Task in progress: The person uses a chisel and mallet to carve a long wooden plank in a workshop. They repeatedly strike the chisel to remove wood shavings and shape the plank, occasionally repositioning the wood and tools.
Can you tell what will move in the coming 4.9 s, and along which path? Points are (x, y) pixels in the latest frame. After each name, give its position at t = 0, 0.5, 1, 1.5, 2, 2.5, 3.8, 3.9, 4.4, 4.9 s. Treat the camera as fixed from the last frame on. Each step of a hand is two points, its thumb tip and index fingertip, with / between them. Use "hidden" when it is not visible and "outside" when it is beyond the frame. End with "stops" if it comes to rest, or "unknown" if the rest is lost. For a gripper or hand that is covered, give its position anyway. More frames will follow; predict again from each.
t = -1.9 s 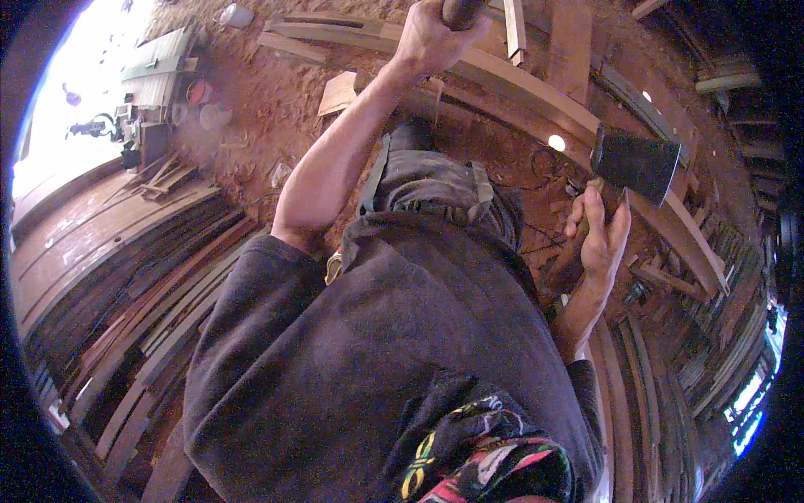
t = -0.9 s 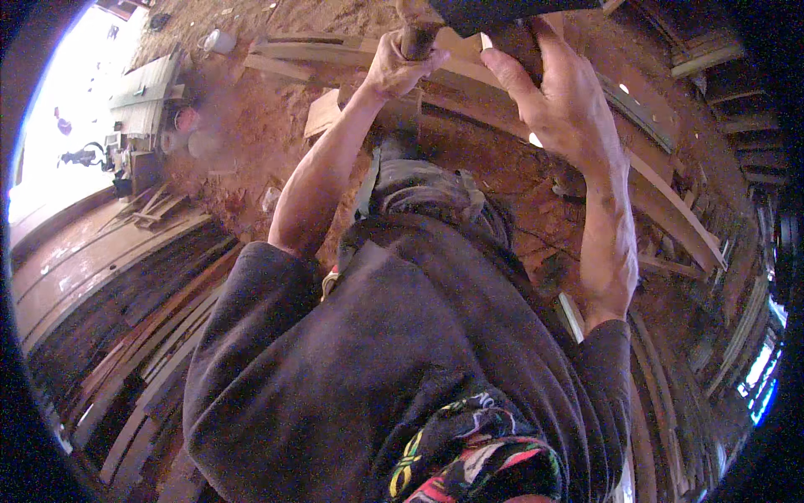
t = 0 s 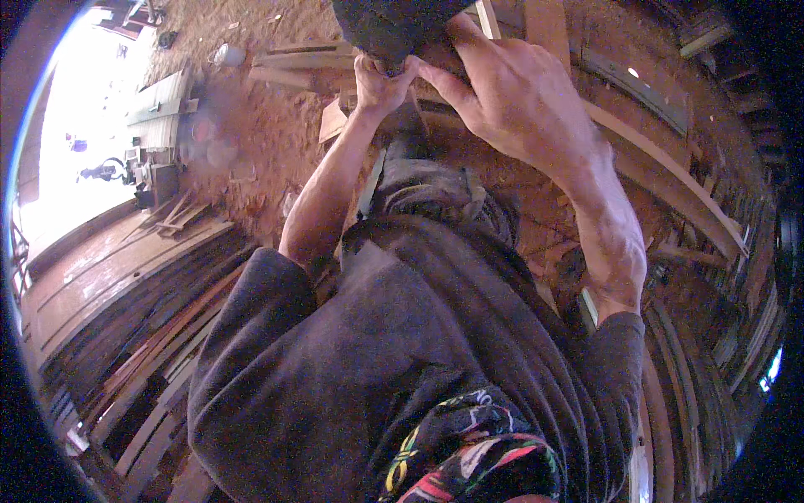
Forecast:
wooden-handled chisel: (389, 68) (379, 63) (515, 79) (482, 103) (481, 104) (505, 124) (495, 102) (495, 94) (485, 73) (514, 117)
hatchet with dark steel head: (459, 38) (497, 64) (600, 183) (603, 203) (579, 170) (592, 211) (615, 198) (621, 197) (603, 131) (601, 175)
left hand: (406, 53)/(404, 50) (422, 65)/(411, 63) (501, 90)/(507, 63) (494, 118)/(494, 94) (492, 117)/(492, 105) (511, 127)/(517, 124) (505, 112)/(504, 94) (507, 106)/(504, 87) (501, 81)/(504, 64) (501, 127)/(508, 115)
right hand: (426, 70)/(441, 29) (456, 72)/(474, 48) (585, 163)/(577, 172) (599, 185)/(590, 190) (561, 160)/(557, 166) (583, 192)/(575, 205) (606, 183)/(598, 187) (613, 181)/(605, 183) (587, 111)/(581, 122) (590, 162)/(585, 169)

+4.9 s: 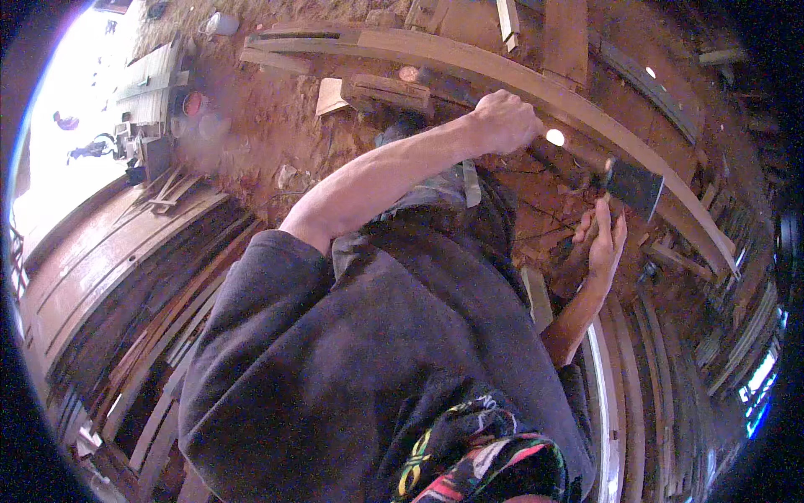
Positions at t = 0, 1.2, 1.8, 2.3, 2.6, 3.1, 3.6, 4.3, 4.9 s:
wooden-handled chisel: (530, 135) (385, 28) (397, 13) (402, 13) (409, 15) (421, 20) (415, 14) (408, 24) (408, 38)
hatchet with dark steel head: (612, 214) (616, 213) (609, 217) (606, 215) (603, 219) (648, 173) (583, 224) (594, 228) (475, 76)
left hand: (515, 145)/(523, 131) outside/(410, 1) (427, 1)/(408, 6) (431, 2)/(412, 5) (437, 7)/(419, 8) (448, 31)/(430, 27) (441, 30)/(431, 25) (435, 35)/(421, 38) (439, 55)/(424, 57)
right hand: (603, 199)/(596, 204) (602, 193)/(598, 195) (594, 200)/(591, 202) (593, 200)/(586, 211) (589, 205)/(583, 213) (648, 35)/(633, 10) (307, 3)/outside (372, 40)/outside (437, 73)/(478, 13)

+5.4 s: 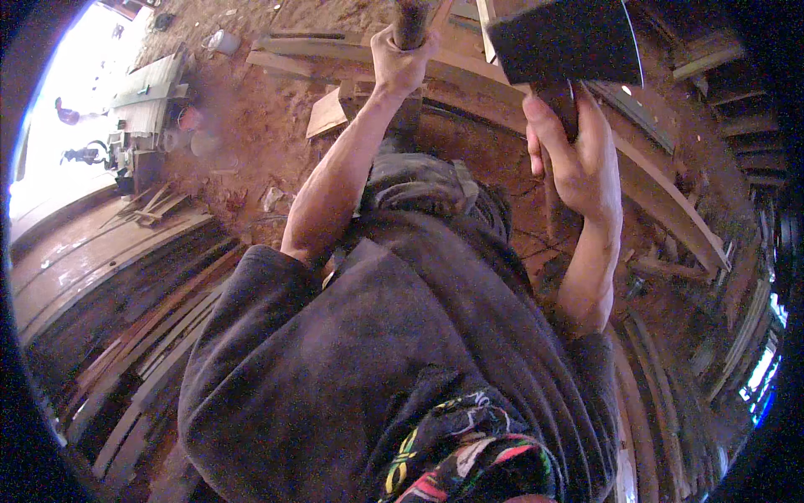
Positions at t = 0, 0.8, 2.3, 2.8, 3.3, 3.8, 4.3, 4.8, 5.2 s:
wooden-handled chisel: (408, 31) (500, 100) (551, 169) (548, 241) (466, 326) (337, 345) (335, 325) (397, 341) (444, 343)
hatchet with dark steel head: (559, 98) (614, 205) (600, 219) (547, 207) (463, 314) (334, 335) (328, 315) (385, 337) (432, 338)
short wooden board: (396, 111) (396, 111) (396, 111) (396, 111) (388, 92) (383, 89) (394, 93) (439, 125) (544, 173)
left hand: (430, 31)/(417, 47) (510, 111)/(505, 92) (542, 181)/(557, 165) (524, 231)/(568, 204) (377, 79)/(379, 67) (352, 68)/(356, 56) (370, 79)/(371, 53) (434, 115)/(443, 97) (553, 158)/(558, 135)
right hand: (528, 98)/(529, 100) (608, 188)/(596, 195) (593, 211)/(587, 213) (561, 209)/(548, 202) (468, 297)/(480, 291) (341, 346)/(346, 340) (330, 329)/(335, 320) (394, 348)/(396, 332) (453, 346)/(453, 338)

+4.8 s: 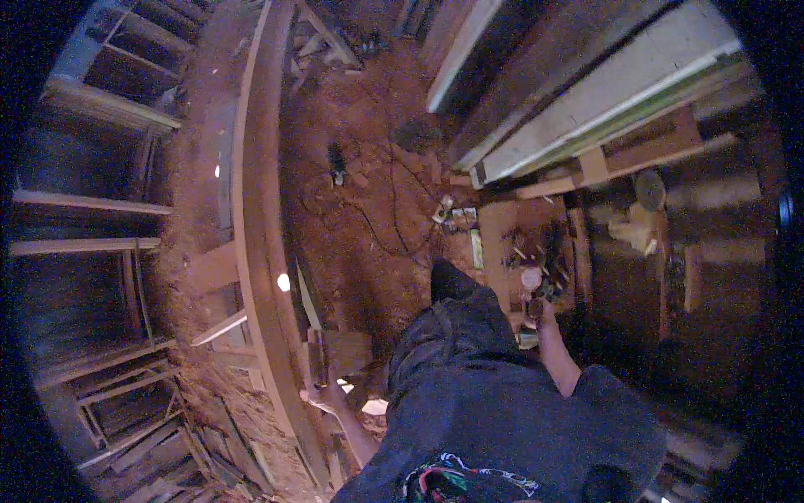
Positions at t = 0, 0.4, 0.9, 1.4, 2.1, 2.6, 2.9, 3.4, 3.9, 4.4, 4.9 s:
wooden-handled chisel: (534, 297) (525, 232) (512, 188) (473, 146) (446, 101) (440, 89) (454, 73) (459, 22) outside outside outside
hatchet with dark steel head: (534, 311) (525, 248) (504, 201) (477, 158) (437, 102) (428, 90) (441, 77) (454, 27) outside outside outside
short wooden board: (334, 355) (313, 269) (296, 94) (342, 13) (423, 38) (427, 25) stops
left hand: (327, 367)/(311, 367) (293, 292)/(276, 297) (292, 99)/(282, 101) (339, 15)/(331, 12) (425, 35)/(430, 31) (435, 25)/(438, 23) (371, 8)/(369, 7) (279, 32)/(266, 33) (300, 20)/(289, 22) outside outside
right hand: (541, 297)/(527, 300) (524, 221)/(517, 226) (507, 180)/(500, 183) (475, 128)/(467, 131) (446, 98)/(437, 102) (439, 86)/(429, 91) (449, 69)/(441, 74) (446, 23)/(440, 25) outside outside outside

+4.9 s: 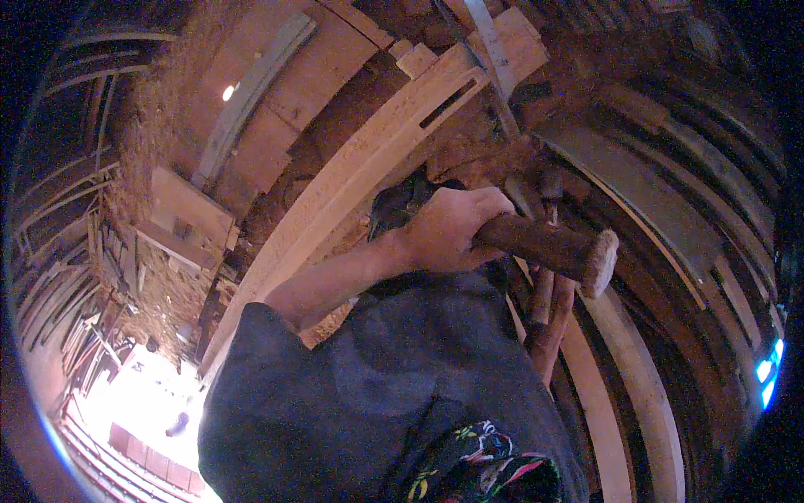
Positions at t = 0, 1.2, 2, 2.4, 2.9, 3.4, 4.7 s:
wooden-handled chisel: (496, 233) (500, 167) (497, 174) (495, 173) (488, 167) (475, 152) (374, 108)
hatchet with dark steel head: (549, 233) (552, 255) (577, 263) (580, 267) (582, 287) (596, 261) (487, 330)
left hand: (495, 255)/(508, 220) (495, 177)/(503, 150) (502, 182)/(507, 160) (495, 184)/(503, 158) (488, 174)/(492, 151) (476, 161)/(477, 133) (388, 142)/(369, 118)
right hand: (558, 243)/(553, 225) (549, 241)/(546, 237) (571, 269)/(566, 252) (567, 280)/(574, 259) (552, 304)/(552, 286) (553, 248)/(555, 252) (463, 334)/(475, 324)

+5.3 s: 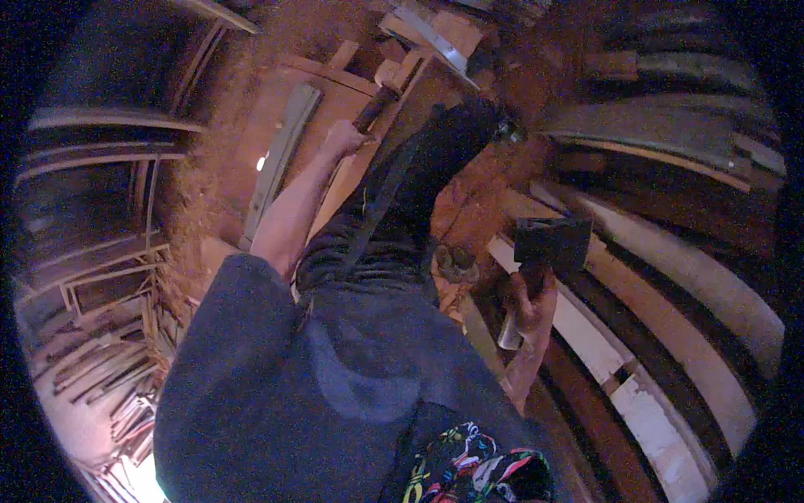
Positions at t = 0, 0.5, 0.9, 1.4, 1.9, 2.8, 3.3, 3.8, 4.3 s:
wooden-handled chisel: (361, 123) (364, 118) (377, 139) (374, 134) (369, 7) (411, 57) (414, 66) (405, 67) (395, 77)
hatchet with dark steel head: (538, 270) (502, 253) (453, 213) (426, 203) (418, 231) (418, 223) (444, 190) (448, 74) (399, 63)
left hand: (376, 138)/(354, 137) (373, 135)/(359, 133) (384, 149)/(371, 145) (385, 142)/(374, 137) (394, 18)/(391, 22) (427, 80)/(444, 72) (426, 90)/(438, 83) (418, 84)/(429, 76) (409, 96)/(422, 87)
right hand: (511, 271)/(523, 262) (473, 255)/(489, 245) (423, 218)/(439, 222) (395, 209)/(416, 208) (385, 232)/(404, 238) (380, 222)/(413, 233) (401, 206)/(441, 198) (404, 74)/(438, 75) (369, 83)/(404, 84)

